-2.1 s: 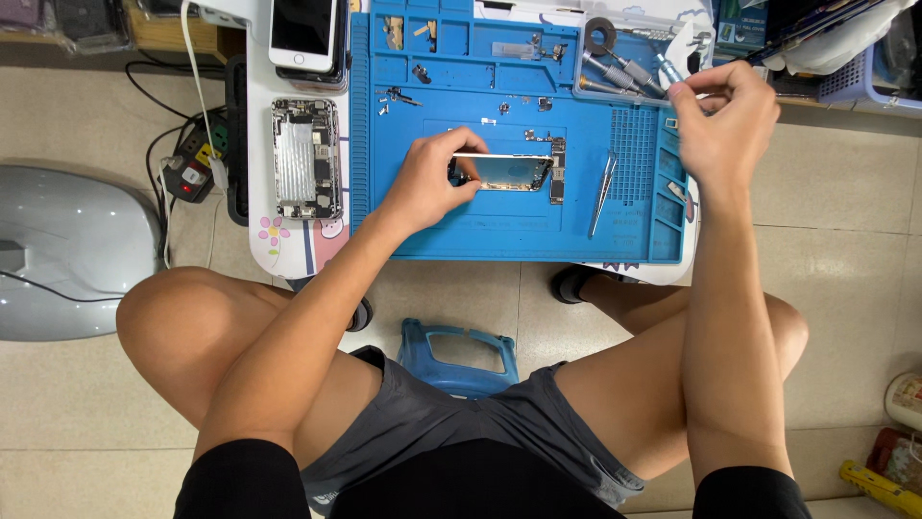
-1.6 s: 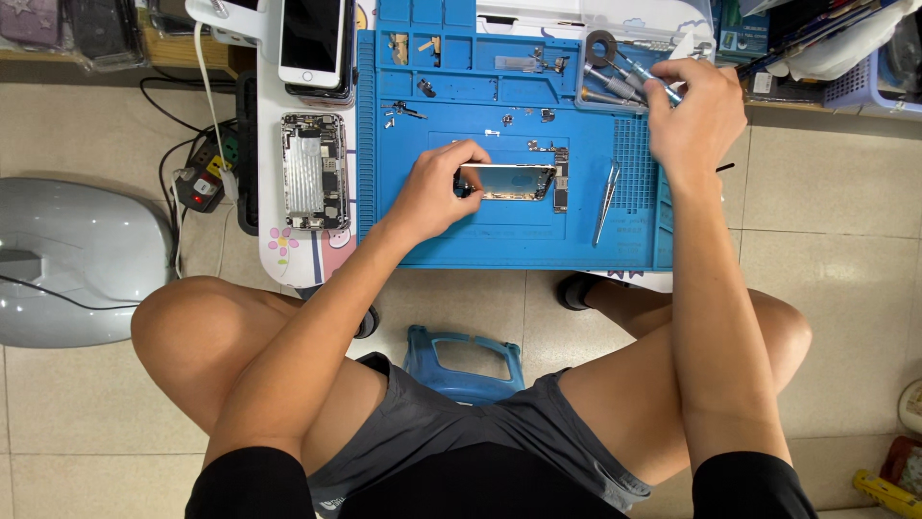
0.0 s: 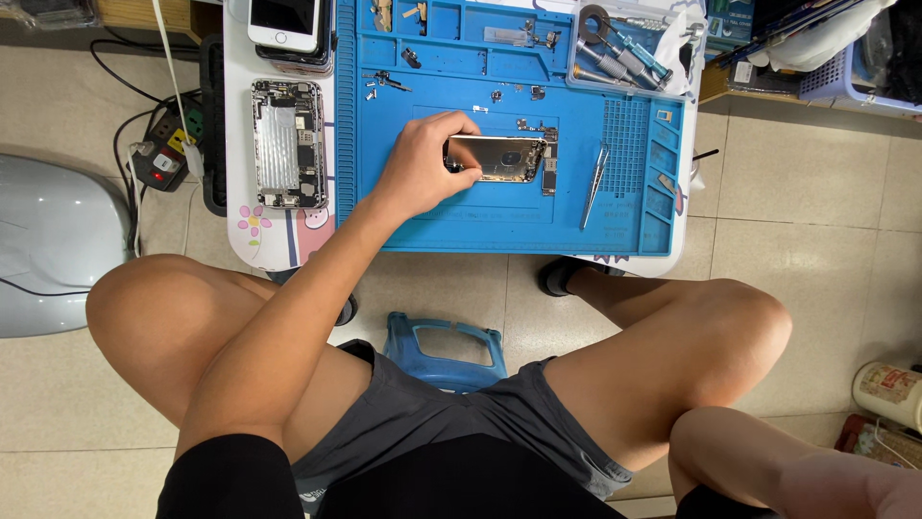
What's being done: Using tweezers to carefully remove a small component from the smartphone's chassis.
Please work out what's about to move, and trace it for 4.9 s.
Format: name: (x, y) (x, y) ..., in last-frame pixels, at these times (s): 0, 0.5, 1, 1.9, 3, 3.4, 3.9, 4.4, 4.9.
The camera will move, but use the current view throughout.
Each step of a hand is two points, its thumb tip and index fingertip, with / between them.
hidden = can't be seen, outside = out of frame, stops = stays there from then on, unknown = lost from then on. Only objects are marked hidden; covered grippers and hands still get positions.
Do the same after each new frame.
empty silver phone chassis: (494, 159) (500, 158) (503, 156) (497, 125) (476, 170) (477, 172) (484, 173) stops
curved metal tweezers: (594, 186) (594, 186) (594, 186) (594, 186) (594, 186) (594, 186) (594, 186) (606, 174) (635, 120)
left hand: (475, 174)/(476, 149) (479, 161)/(481, 146) (487, 156)/(493, 150) (503, 158)/(474, 110) (435, 134)/(433, 126) (385, 101)/(379, 96) (384, 91)/(378, 89) (387, 87)/(381, 87) (479, 118)/(478, 125)

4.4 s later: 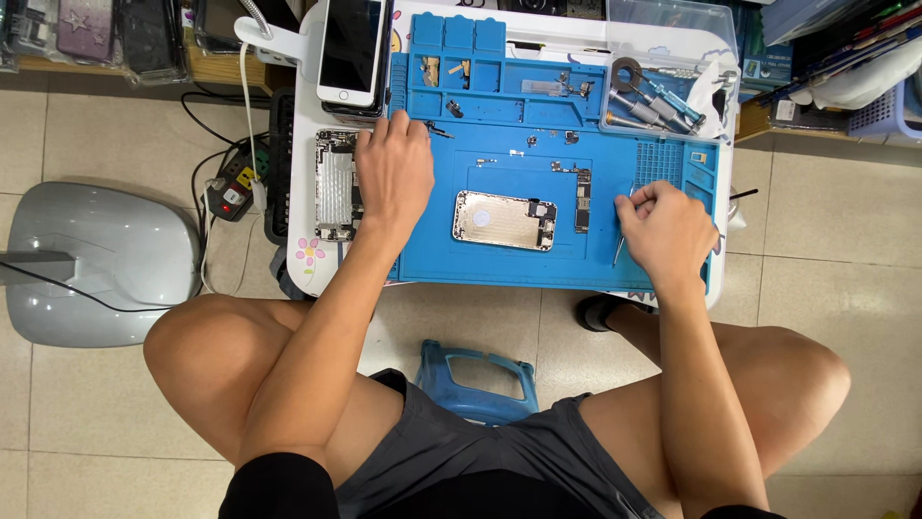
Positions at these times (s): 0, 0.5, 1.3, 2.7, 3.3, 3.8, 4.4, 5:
curved metal tweezers: (624, 228) (643, 187) (576, 219) (513, 238) (498, 240) stops
left hand: (421, 140)/(416, 141) (503, 173)/(502, 179) (531, 204)/(519, 213) (462, 233)/(484, 193) (468, 229)/(484, 201) (470, 226)/(493, 197) stops
right hand: (625, 202)/(635, 207) (641, 186)/(638, 170) (574, 223)/(560, 221) (525, 233)/(519, 239) stops

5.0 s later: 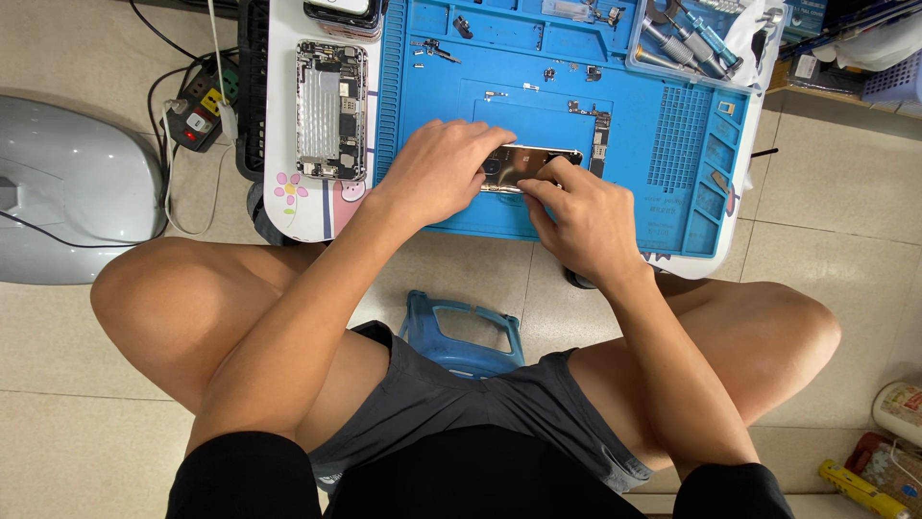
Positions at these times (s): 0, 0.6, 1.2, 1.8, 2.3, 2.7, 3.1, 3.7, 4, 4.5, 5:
curved metal tweezers: (517, 187) (516, 187) (512, 186) (549, 167) (548, 165) (560, 163) (562, 166) (571, 171) (558, 173) (552, 172) (541, 171)
left hand: (478, 172)/(506, 140) (478, 172)/(506, 139) (476, 175)/(505, 137) (479, 171)/(501, 124) (483, 176)/(498, 126) (424, 69)/(421, 63) (402, 58)/(409, 65) (514, 141)/(501, 144) (519, 152)/(506, 156) (521, 159)/(511, 159) (500, 167)/(503, 142)
right hand: (533, 187)/(527, 190) (533, 186)/(524, 190) (529, 187)/(519, 192) (552, 168)/(549, 162) (551, 164)/(550, 158) (562, 165)/(557, 155) (567, 169)/(562, 155) (580, 173)/(574, 167) (571, 176)/(563, 171) (564, 175)/(556, 174) (554, 167)/(545, 172)

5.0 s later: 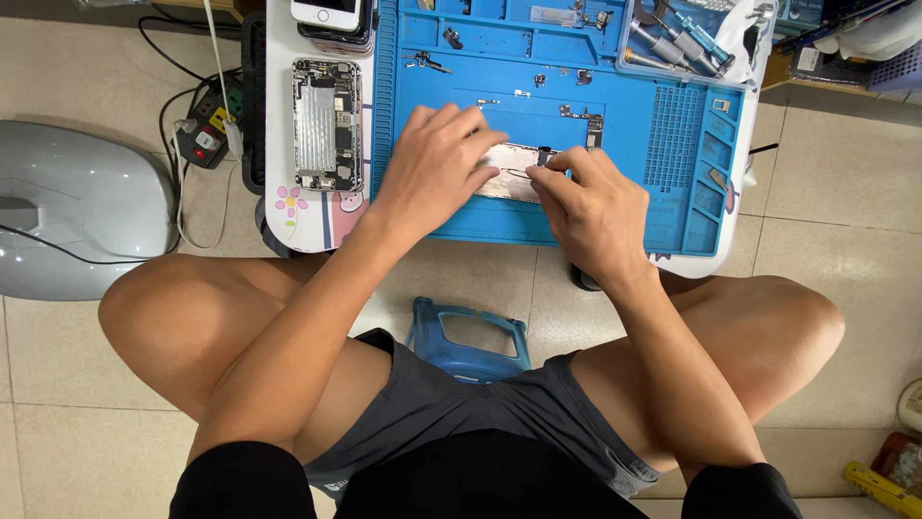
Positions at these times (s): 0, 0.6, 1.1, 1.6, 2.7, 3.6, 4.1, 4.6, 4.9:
curved metal tweezers: (532, 174) (501, 189) (497, 192) (501, 192) (496, 193) (508, 190) (537, 176) (565, 163) (568, 162)
left hand: (492, 172)/(494, 148) (467, 197)/(474, 137) (465, 199)/(471, 143) (466, 199)/(471, 144) (465, 196)/(472, 140) (468, 199)/(469, 137) (468, 198)/(468, 141) (407, 82)/(405, 83) (407, 77)/(403, 61)
right hand: (544, 170)/(536, 176) (501, 187)/(498, 184) (506, 188)/(504, 194) (509, 188)/(509, 191) (506, 188)/(503, 192) (512, 189)/(513, 192) (541, 174)/(535, 167) (569, 164)/(564, 152) (571, 163)/(566, 155)

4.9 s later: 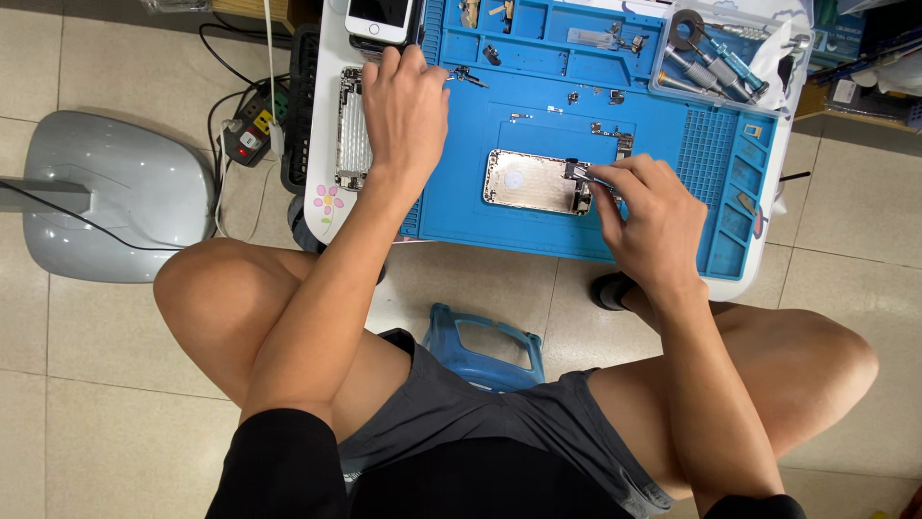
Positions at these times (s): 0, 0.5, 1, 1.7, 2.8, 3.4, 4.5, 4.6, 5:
curved metal tweezers: (595, 177) (598, 181) (590, 183) (589, 183) (587, 180) (560, 196) (544, 197) stops
small black flex cable: (470, 76) (470, 76) (474, 80) (474, 76) (511, 161) (520, 194) stops
left hand: (444, 90)/(441, 75) (460, 85)/(457, 72) (442, 68)/(459, 73) (453, 65)/(461, 70) (504, 158)/(499, 157) (504, 184)/(498, 190) (499, 177)/(493, 183) stops
right hand: (598, 179)/(593, 171) (598, 183)/(592, 174) (591, 183)/(586, 175) (591, 185)/(587, 175) (591, 180)/(585, 173) (563, 195)/(558, 193) (549, 193)/(545, 197) (552, 192)/(549, 196) (542, 193)/(546, 188)

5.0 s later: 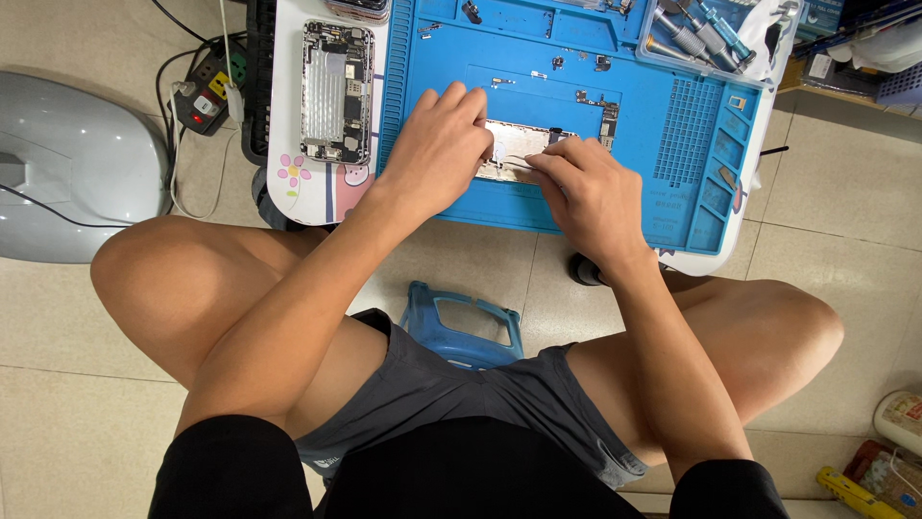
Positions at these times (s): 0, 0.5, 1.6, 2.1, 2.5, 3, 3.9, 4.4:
curved metal tweezers: (530, 164) (521, 162) (528, 161) (527, 169) (530, 169) (543, 166) (623, 144) (670, 153)
small black flex cable: (500, 164) (503, 160) (500, 160) (507, 168) (505, 165) (496, 146) (571, 161) (494, 162)
left hand: (476, 142)/(476, 156) (483, 148)/(476, 155) (484, 140)/(480, 148) (488, 134)/(485, 146) (487, 133)/(482, 145) (486, 131)/(476, 130) (567, 160)/(575, 169) (480, 159)/(481, 162)
right hand: (528, 164)/(532, 159) (522, 163)/(521, 159) (529, 163)/(525, 161) (532, 164)/(526, 168) (537, 165)/(529, 169) (543, 164)/(537, 159) (570, 149)/(569, 149) (660, 158)/(660, 157)

